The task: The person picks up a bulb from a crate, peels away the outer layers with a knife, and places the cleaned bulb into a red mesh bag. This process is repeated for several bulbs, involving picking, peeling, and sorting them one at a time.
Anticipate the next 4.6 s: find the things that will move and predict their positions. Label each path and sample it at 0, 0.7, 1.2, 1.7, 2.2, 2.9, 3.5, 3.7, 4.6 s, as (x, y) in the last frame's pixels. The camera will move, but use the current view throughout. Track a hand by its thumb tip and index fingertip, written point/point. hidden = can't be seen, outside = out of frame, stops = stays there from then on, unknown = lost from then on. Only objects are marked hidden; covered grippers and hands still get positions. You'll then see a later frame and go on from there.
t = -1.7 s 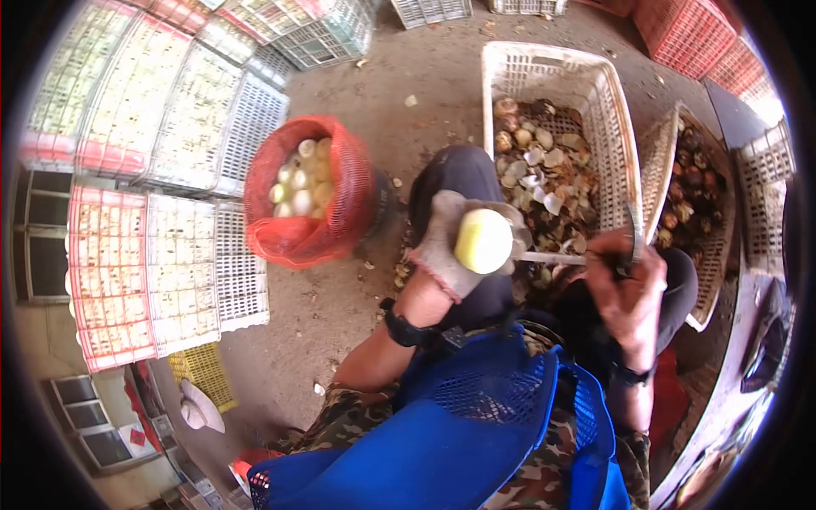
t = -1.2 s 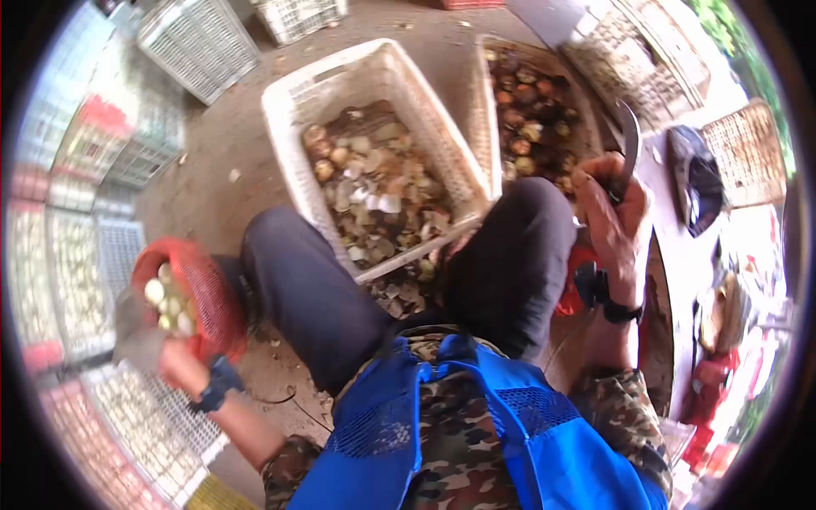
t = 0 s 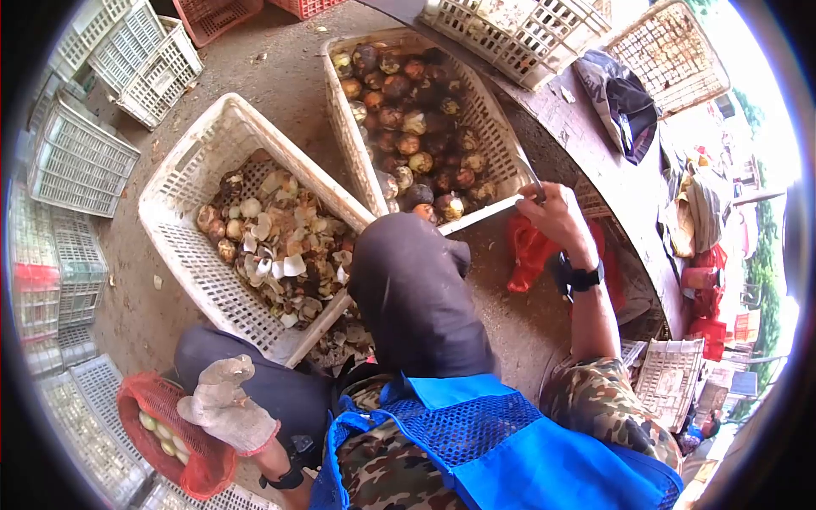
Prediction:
curved peeling knife: (534, 182) (439, 189) (442, 121) (312, 321) (319, 397) (317, 397) (324, 416) (319, 417) (308, 410)
small bulb, dark skin over white flesh: (420, 198) (420, 198) (432, 171) (332, 371) (298, 372) (298, 372) (308, 380) (303, 384) (294, 370)
left hand: (214, 392)/(231, 392) (231, 350)/(244, 349) (229, 322)/(248, 308) (239, 340)/(322, 336) (198, 383)/(279, 364) (251, 381)/(274, 366) (210, 373)/(303, 379) (206, 388)/(296, 386) (209, 393)/(265, 364)
right hand: (527, 201)/(528, 192) (455, 214)/(462, 204) (449, 187)/(427, 164) (335, 398)/(311, 348) (328, 422)/(359, 426) (313, 415)/(357, 429) (318, 437)/(364, 442) (313, 437)/(360, 447) (306, 432)/(333, 430)

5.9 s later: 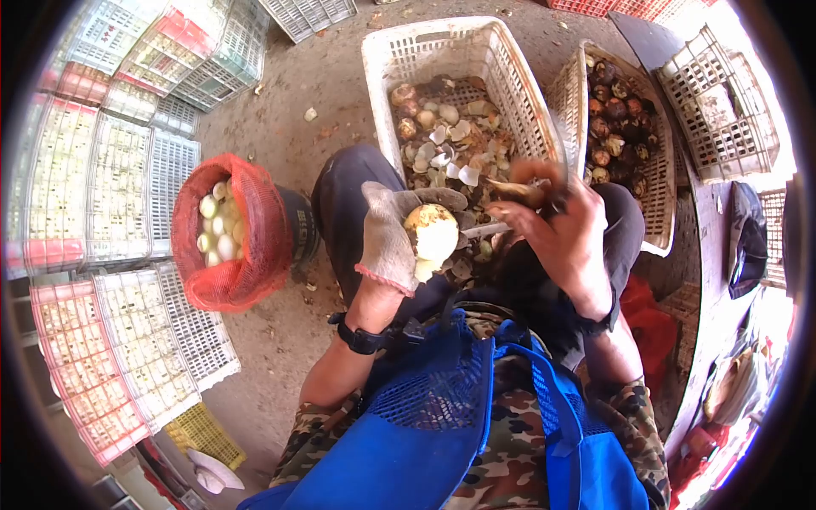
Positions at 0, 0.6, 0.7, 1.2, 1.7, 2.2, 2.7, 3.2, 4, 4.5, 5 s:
curved peeling knife: (558, 176) (526, 204) (523, 205) (498, 232) (492, 237) (492, 237) (482, 249) (489, 253) (487, 263) hidden hidden
small bulb, dark skin over white flesh: (432, 235) (470, 242) (466, 243) (442, 219) (442, 225) (454, 219) (451, 229) (457, 233) (459, 236) (462, 227) (472, 235)
left hand: (377, 181)/(454, 200) (415, 176)/(471, 180) (449, 194)/(488, 197) (374, 171)/(462, 184) (385, 174)/(460, 190) (380, 185)/(475, 186) (409, 179)/(471, 200) (408, 172)/(481, 209) (400, 180)/(481, 205) (429, 186)/(468, 203) (575, 176)/(583, 195)
right hand: (504, 214)/(524, 172) (491, 264)/(470, 216) (486, 268)/(473, 211) (508, 251)/(487, 281) (494, 253)/(488, 300) (485, 251)/(484, 301) (473, 261)/(476, 309) (477, 268)/(487, 309) (470, 275)/(482, 314) (503, 282)/(505, 270) (528, 286)/(533, 256)

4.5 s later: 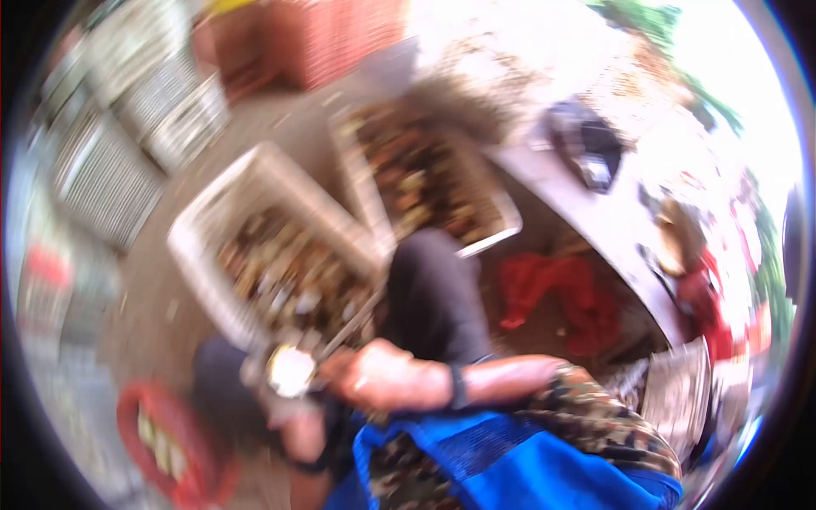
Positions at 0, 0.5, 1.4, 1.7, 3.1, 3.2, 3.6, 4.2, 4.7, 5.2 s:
curved peeling knife: hidden hidden (299, 373) (323, 375) (293, 379) (292, 381) (287, 388) (290, 389) (301, 385) (299, 390)
small bulb, dark skin over white flesh: (291, 371) (297, 375) (311, 382) (287, 385) (249, 379) (252, 380) (250, 391) (255, 391) (239, 392) (263, 388)
left hand: (248, 358)/(282, 351) (333, 283)/(359, 285) (299, 330)/(320, 325) (252, 369)/(286, 357) (211, 380)/(238, 350) (217, 376)/(238, 350) (205, 367)/(255, 345) (207, 374)/(259, 358) (193, 387)/(242, 361) (214, 372)/(251, 360)
right hand: (341, 394)/(337, 384) (338, 399)/(328, 376) (338, 417)/(327, 387) (312, 403)/(293, 387) (289, 399)/(306, 405) (286, 401)/(309, 410) (284, 406)/(315, 423) (280, 408)/(310, 418) (304, 406)/(331, 421) (303, 403)/(336, 431)

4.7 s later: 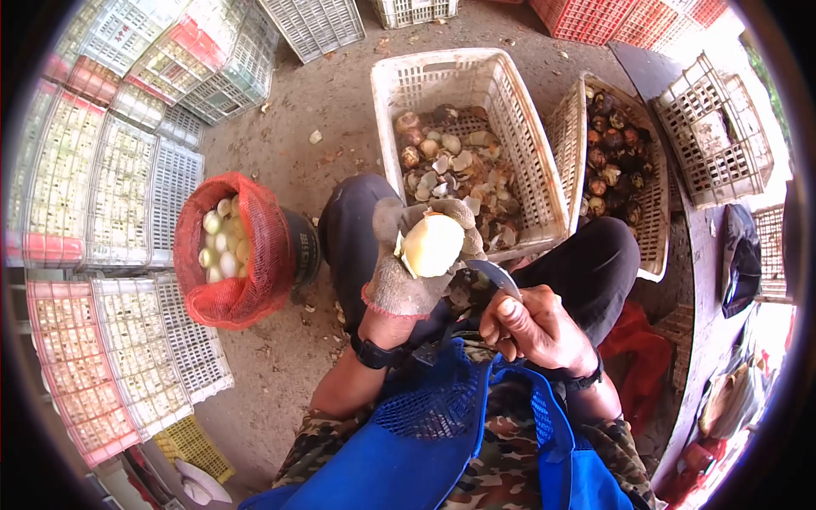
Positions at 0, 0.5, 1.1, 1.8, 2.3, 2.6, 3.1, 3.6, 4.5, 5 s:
curved peeling knife: (500, 278) (490, 281) (529, 270) (549, 232) (526, 247) (504, 261) (511, 277) (553, 276) (526, 283) (488, 286)
small bulb, dark skin over white flesh: (432, 245) (449, 257) (443, 241) (466, 242) (465, 271) (464, 263) (463, 260) (472, 296) (456, 264) (459, 254)
left hand: (378, 208)/(460, 217) (399, 208)/(465, 223) (372, 199)/(461, 211) (386, 207)/(470, 216) (461, 243)/(473, 258) (458, 249)/(469, 250) (444, 216)/(472, 244) (468, 235)/(482, 265) (451, 238)/(469, 246) (449, 254)/(458, 239)
right hand: (499, 301)/(488, 329) (493, 297)/(484, 342) (501, 302)/(510, 293) (490, 283)/(495, 262) (491, 308)/(492, 269) (472, 300)/(485, 259) (477, 299)/(484, 270) (504, 325)/(510, 304) (503, 320)/(496, 301) (465, 295)/(478, 264)

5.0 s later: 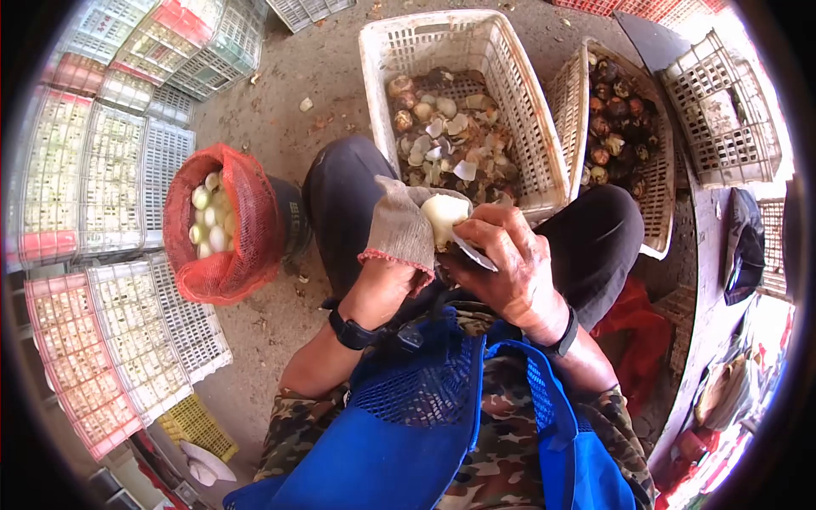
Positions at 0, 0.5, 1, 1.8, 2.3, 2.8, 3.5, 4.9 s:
curved peeling knife: (478, 256) (507, 260) (615, 173) (501, 234) (662, 212) (692, 210) (637, 110) (625, 193)
small bulb, dark skin over white flesh: (445, 219) (460, 207) (434, 221) (418, 263) (199, 233) hidden hidden hidden
left hand: (433, 219)/(445, 203) (427, 197)/(443, 187) (399, 175)/(440, 195) (357, 216)/(423, 222) (193, 186)/(243, 199) (356, 156)/(392, 172) (424, 157)/(453, 189) (573, 220)/(567, 172)
right hand: (453, 265)/(466, 231) (477, 263)/(482, 239) (529, 227)/(542, 204) (474, 260)/(467, 235) (596, 221)/(602, 232) (678, 218)/(678, 218) (628, 126)/(637, 119) (604, 251)/(593, 173)

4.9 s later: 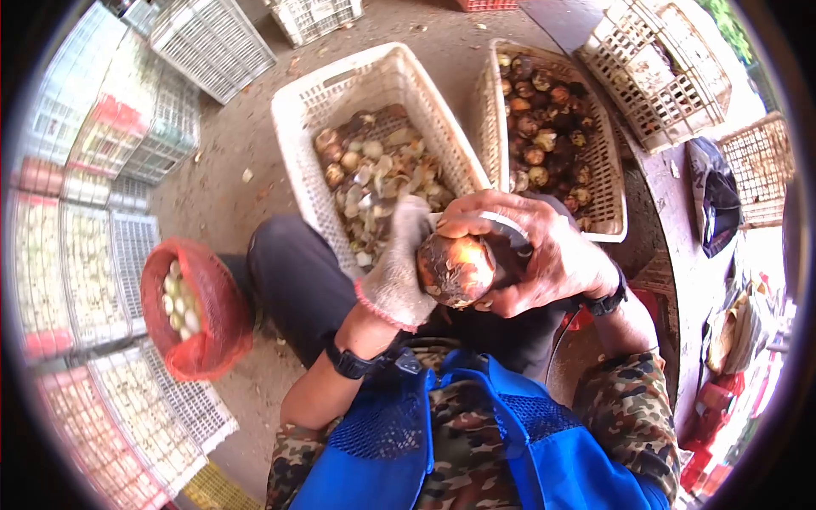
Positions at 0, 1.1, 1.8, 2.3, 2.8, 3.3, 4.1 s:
curved peeling knife: (505, 226) (434, 290) (417, 303) (423, 324) (419, 323) (407, 309) (405, 349)
large orange-brown bulb: (455, 268) (378, 278) (382, 273) (381, 313) (386, 298) (375, 277) (385, 283)
left hand: (463, 263)/(451, 214) (327, 234)/(398, 239) (314, 249)/(394, 240) (318, 246)/(421, 280) (312, 254)/(407, 254) (309, 249)/(391, 237) (343, 255)/(390, 254)
right hand: (496, 289)/(457, 219) (436, 311)/(440, 345) (407, 313)/(411, 356) (414, 337)/(436, 374) (407, 333)/(427, 374) (391, 329)/(407, 348) (399, 347)/(384, 327)

